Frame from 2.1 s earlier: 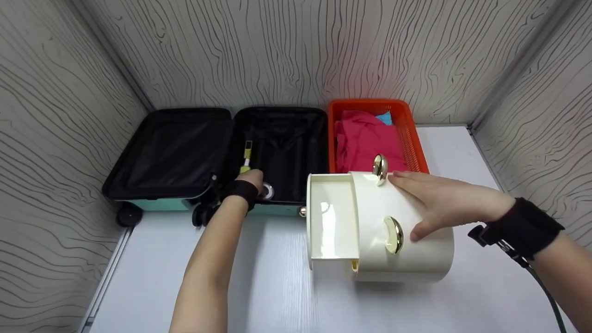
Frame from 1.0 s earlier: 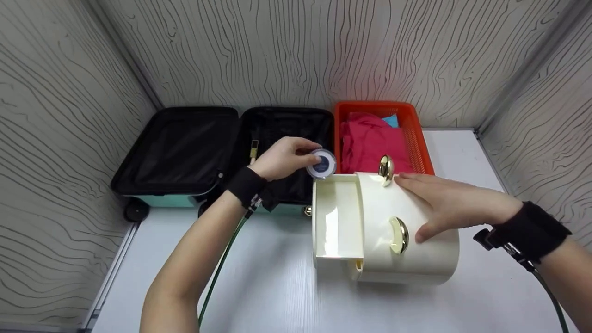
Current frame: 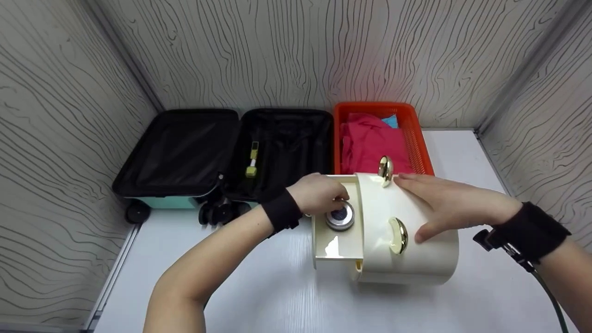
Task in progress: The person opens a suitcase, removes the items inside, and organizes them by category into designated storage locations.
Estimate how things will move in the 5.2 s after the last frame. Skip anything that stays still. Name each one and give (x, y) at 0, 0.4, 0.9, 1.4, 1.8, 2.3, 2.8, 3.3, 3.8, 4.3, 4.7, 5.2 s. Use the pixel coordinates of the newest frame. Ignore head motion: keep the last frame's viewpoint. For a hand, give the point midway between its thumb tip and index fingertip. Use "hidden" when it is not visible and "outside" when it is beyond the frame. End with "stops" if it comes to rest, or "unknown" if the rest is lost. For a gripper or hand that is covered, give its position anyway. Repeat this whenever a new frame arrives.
cream cosmetic organizer with gold handles: (405, 229) (405, 229) (405, 229) (405, 229) (405, 229) (405, 229) (405, 229) (405, 229) (405, 229) (404, 229) (413, 229) (421, 229)
cream top drawer with gold knob: (337, 222) (337, 222) (338, 218) (338, 218) (339, 216) (351, 215) (356, 212) (365, 208) stops
left hand: (348, 215) (352, 193) (316, 211) (318, 221) (321, 219) (343, 220) (359, 223) (354, 236) (348, 236) (335, 229) (349, 233) (341, 233)
right hand: (410, 213) (410, 214) (411, 215) (411, 218) (411, 219) (410, 220) (410, 220) (411, 220) (411, 220) (411, 220) (421, 220) (428, 220)

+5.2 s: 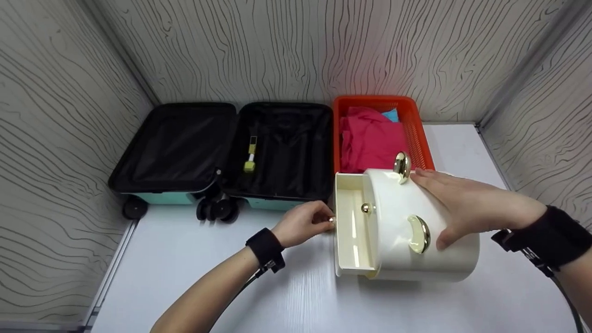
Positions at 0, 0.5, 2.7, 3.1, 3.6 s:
left hand: (341, 229) (323, 203) (254, 190) (263, 176) unknown

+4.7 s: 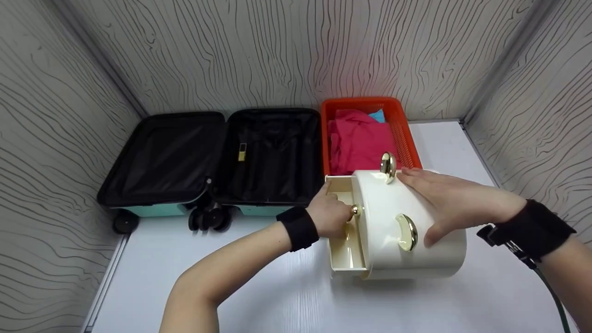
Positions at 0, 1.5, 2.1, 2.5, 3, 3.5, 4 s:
left hand: (353, 236) (355, 234) (357, 238) (356, 242) (337, 242) (332, 239) unknown

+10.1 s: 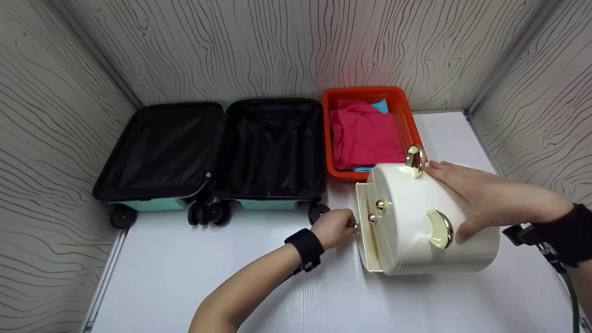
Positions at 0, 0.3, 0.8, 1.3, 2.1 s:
left hand: (362, 236) (364, 236) (371, 236) (375, 236) (335, 189)
right hand: (447, 209) (446, 209) (446, 209) (447, 209) (424, 180)

